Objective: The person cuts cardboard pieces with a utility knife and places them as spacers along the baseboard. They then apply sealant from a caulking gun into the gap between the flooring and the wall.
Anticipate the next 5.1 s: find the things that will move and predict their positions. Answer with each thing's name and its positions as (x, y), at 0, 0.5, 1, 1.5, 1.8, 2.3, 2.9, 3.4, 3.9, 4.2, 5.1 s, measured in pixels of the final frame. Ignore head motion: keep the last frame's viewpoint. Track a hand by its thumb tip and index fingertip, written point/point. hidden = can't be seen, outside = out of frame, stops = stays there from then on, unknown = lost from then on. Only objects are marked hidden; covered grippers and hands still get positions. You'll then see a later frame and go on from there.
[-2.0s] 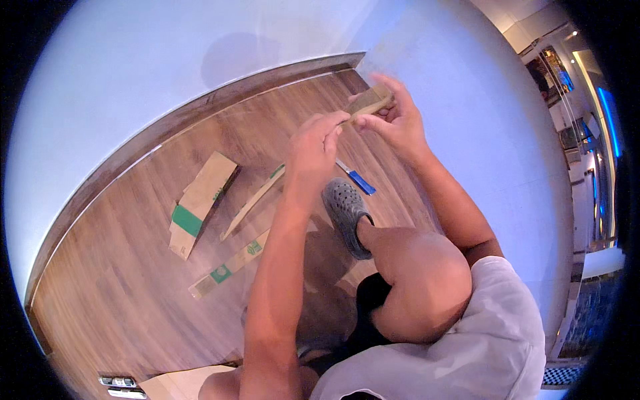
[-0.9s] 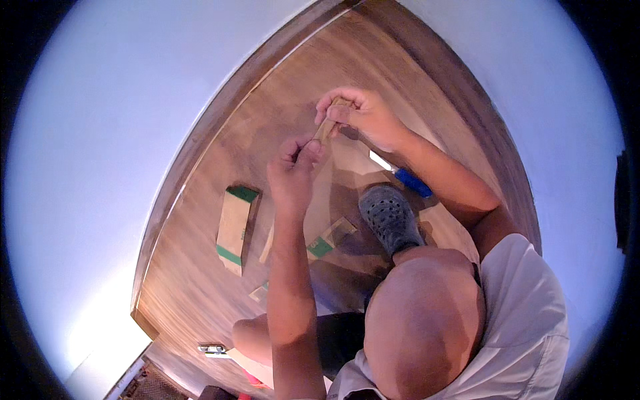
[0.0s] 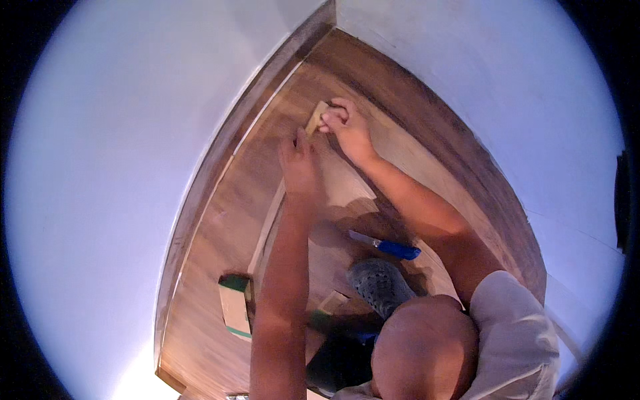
long plain folded cardboard strip: (280, 195) (278, 138) (262, 144) (253, 140) (244, 153) (347, 176) (353, 226) (334, 240) (326, 240) (328, 240) (313, 176)
short plain cardboard strip: hidden hidden hidden hidden hidden (253, 244) (286, 275) (310, 273) stops
left hand: (307, 151)/(300, 130) (300, 102)/(290, 87) (258, 175)/(252, 156) (248, 174)/(242, 158) (251, 172)/(244, 163) (292, 229)/(293, 222) (321, 264)/(315, 250) (301, 235)/(302, 229) (312, 244)/(315, 237) (308, 245)/(312, 239) (302, 191)/(298, 186)
right hand: (324, 116)/(325, 105) (310, 94)/(307, 76) (308, 86)/(303, 68) (281, 124)/(272, 113) (258, 158)/(247, 154) (311, 213)/(312, 208) (318, 196)/(305, 201) (310, 233)/(306, 229) (327, 240)/(324, 235) (338, 237)/(332, 231) (323, 176)/(318, 171)

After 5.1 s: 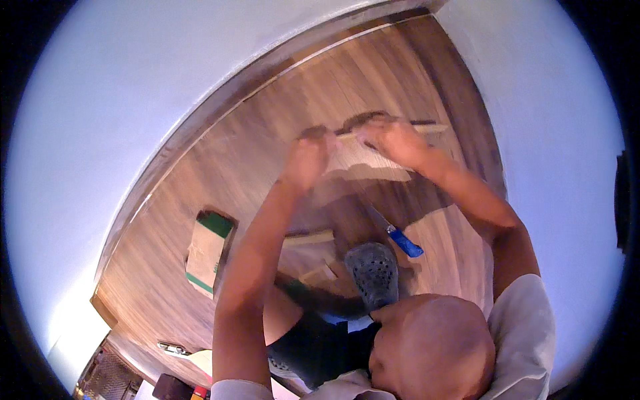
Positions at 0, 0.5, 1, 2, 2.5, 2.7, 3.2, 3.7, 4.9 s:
long plain folded cardboard strip: (354, 136) (339, 64) (322, 63) (325, 53) (335, 48) (337, 49) (331, 52) (332, 46) (332, 46)
left hand: (335, 146)/(331, 140) (321, 99)/(312, 80) (321, 95)/(307, 74) (317, 95)/(301, 71) (323, 89)/(309, 65) (323, 89)/(309, 65) (328, 84)/(313, 63) (331, 81)/(317, 59) (329, 91)/(312, 66)
right hand: (366, 140)/(362, 133) (345, 62)/(341, 57) (330, 66)/(328, 64) (339, 63)/(338, 46) (376, 50)/(377, 33) (373, 49)/(377, 32) (356, 62)/(354, 41) (357, 60)/(364, 39) (358, 60)/(362, 40)

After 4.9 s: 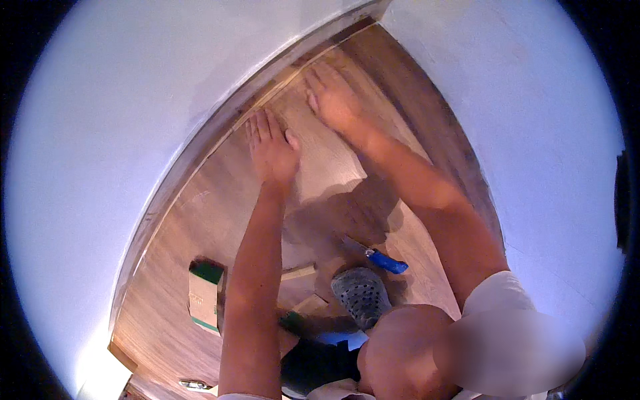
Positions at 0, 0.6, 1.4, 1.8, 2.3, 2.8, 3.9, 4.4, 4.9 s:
long plain folded cardboard strip: (284, 82) (277, 87) (276, 85) (271, 95) (251, 112) (249, 111) (225, 104) stops
left hand: (288, 131)/(267, 109) (289, 128)/(268, 105) (276, 137)/(254, 117) (278, 139)/(257, 119) (254, 159)/(232, 141) (251, 160)/(225, 146) (241, 173)/(218, 156) (241, 173)/(218, 156) (239, 238)/(230, 221)
right hand: (311, 92)/(312, 71) (289, 109)/(285, 86) (292, 109)/(286, 87) (285, 118)/(272, 96) (256, 156)/(238, 138) (255, 154)/(235, 136) (327, 84)/(328, 64) (339, 67)/(344, 49) (324, 185)/(320, 168)

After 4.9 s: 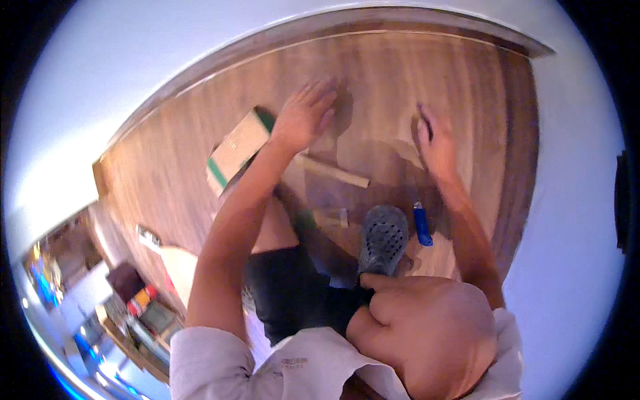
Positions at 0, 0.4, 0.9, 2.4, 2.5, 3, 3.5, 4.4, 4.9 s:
cardboard strip with green print: (303, 218) (303, 218) (268, 213) (187, 257) (190, 246) (203, 237) (207, 237) (219, 239) (200, 266)
left hand: (319, 110)/(323, 92) (200, 208)/(197, 199) (252, 259)/(244, 240) (172, 248)/(189, 252) (176, 242)/(193, 244) (192, 243)/(200, 243) (199, 243)/(201, 243) (210, 245)/(212, 253) (188, 266)/(193, 273)
right hand: (422, 122)/(427, 108) (354, 191)/(352, 177) (325, 220)/(320, 216) (170, 244)/(170, 245) (174, 240)/(174, 236) (190, 244)/(194, 240) (194, 245)/(197, 239) (213, 199)/(215, 200) (375, 45)/(379, 45)

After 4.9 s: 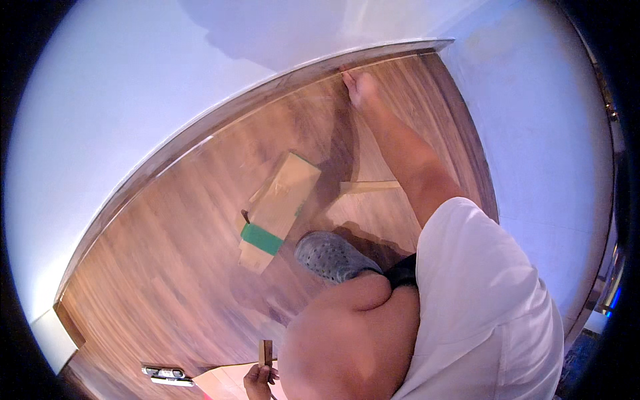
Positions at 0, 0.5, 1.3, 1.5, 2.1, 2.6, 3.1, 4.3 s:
cardboard strip with green print: (265, 362) (270, 365) (266, 350) (250, 342) (228, 301) (215, 288) (214, 281) (209, 285)
left hand: (260, 366)/(270, 371) (270, 371)/(278, 371) (263, 357)/(265, 353) (250, 350)/(253, 355) (234, 315)/(237, 315) (215, 298)/(214, 289) (214, 296)/(209, 285) (202, 303)/(199, 294)
right hand: (353, 82)/(354, 82) (367, 68)/(360, 66) (384, 74)/(377, 72) (325, 128)/(318, 128) (231, 288)/(232, 282) (210, 254)/(224, 247) (221, 230)/(229, 223) (223, 260)/(207, 263)

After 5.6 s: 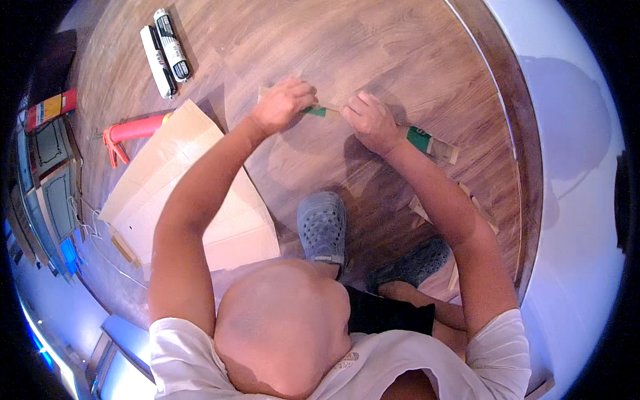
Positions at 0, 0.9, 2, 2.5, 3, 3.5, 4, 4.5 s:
cardboard strip with green print: (338, 113) (332, 114) (364, 118) (376, 122) (375, 122) (380, 124) (386, 132) (380, 131)
left hand: (306, 108)/(314, 100) (278, 110)/(287, 95) (324, 107)/(328, 101) (350, 120)/(371, 116) (353, 125)/(372, 120) (383, 115)/(377, 113) (384, 127)/(382, 120) (383, 130)/(392, 123)
right hand: (349, 117)/(348, 114) (341, 126)/(329, 108) (402, 122)/(398, 114) (419, 136)/(418, 129) (427, 148)/(420, 135) (433, 145)/(429, 136) (428, 142)/(429, 136) (423, 143)/(418, 132)

